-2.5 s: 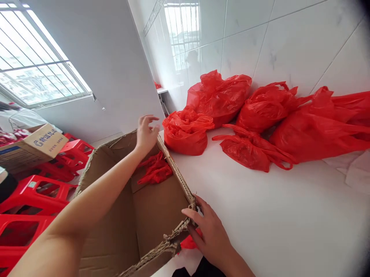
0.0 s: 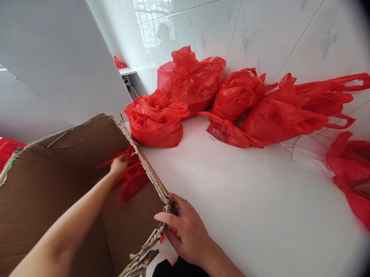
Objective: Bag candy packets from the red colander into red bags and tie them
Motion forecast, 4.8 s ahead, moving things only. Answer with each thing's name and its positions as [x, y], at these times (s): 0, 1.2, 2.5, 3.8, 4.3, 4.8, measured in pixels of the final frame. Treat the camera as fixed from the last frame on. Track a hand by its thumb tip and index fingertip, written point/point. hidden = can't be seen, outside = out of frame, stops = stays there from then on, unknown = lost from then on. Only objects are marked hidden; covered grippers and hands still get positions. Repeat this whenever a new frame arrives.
small filled red plastic bag: [133, 178] [141, 187] hidden hidden hidden hidden
small filled red plastic bag: [228, 132] [203, 128] hidden [136, 174] [135, 176] [133, 179]
left hand: [130, 152]/[127, 149] [198, 111]/[199, 114] unknown

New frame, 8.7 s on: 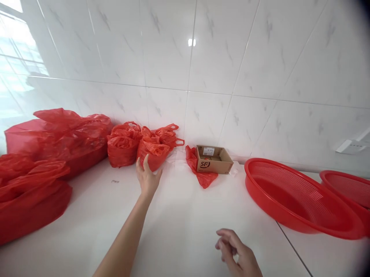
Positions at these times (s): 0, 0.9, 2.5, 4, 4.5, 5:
crumpled red plastic bag: [151, 154] [151, 152] [150, 158] [178, 178] [178, 182] [178, 182]
empty red plastic bag with handles: hidden hidden [186, 127] [233, 195] [253, 233] [241, 249]
crumpled red plastic bag: hidden hidden hidden hidden [229, 197] [238, 202]
left hand: [162, 166]/[148, 154] [157, 171]/[150, 159] [148, 165]/[144, 160] [192, 201]/[198, 198] [244, 244]/[238, 226] [262, 276]/[244, 233]
right hand: [222, 241]/[217, 237] [182, 126]/[184, 117] [197, 109]/[197, 113] [245, 164]/[242, 164] [266, 202]/[259, 199] [263, 222]/[259, 218]

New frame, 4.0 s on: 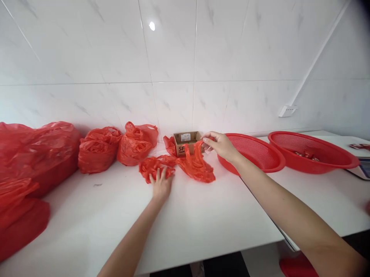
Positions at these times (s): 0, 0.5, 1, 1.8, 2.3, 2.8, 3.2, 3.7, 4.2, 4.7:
empty red plastic bag with handles: [198, 165] [210, 185] [205, 199] [193, 209] [199, 204] [207, 211] [205, 214] [196, 221] [198, 227] [220, 267]
left hand: [173, 181]/[178, 178] [207, 195]/[205, 186] [220, 210]/[211, 191] [177, 205]/[179, 210] [179, 208]/[183, 210] [157, 217]/[153, 213] [189, 221]/[179, 203] [178, 210]/[175, 209] [146, 206]/[139, 203] [188, 237]/[193, 249]
right hand: [203, 140]/[201, 140] [213, 161]/[209, 161] [215, 175]/[213, 174] [213, 199]/[211, 190] [220, 195]/[219, 190] [229, 192]/[229, 189] [205, 182]/[204, 180] [198, 207]/[194, 209] [203, 206]/[201, 210] [206, 241]/[210, 237]

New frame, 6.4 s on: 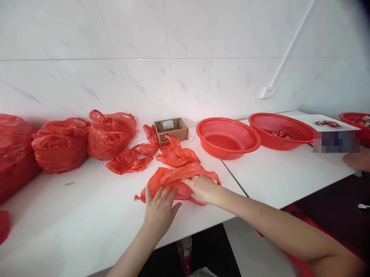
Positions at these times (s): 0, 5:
empty red plastic bag with handles: [176, 183] [178, 220]
right hand: [192, 196]/[183, 182] [209, 176]/[197, 169]

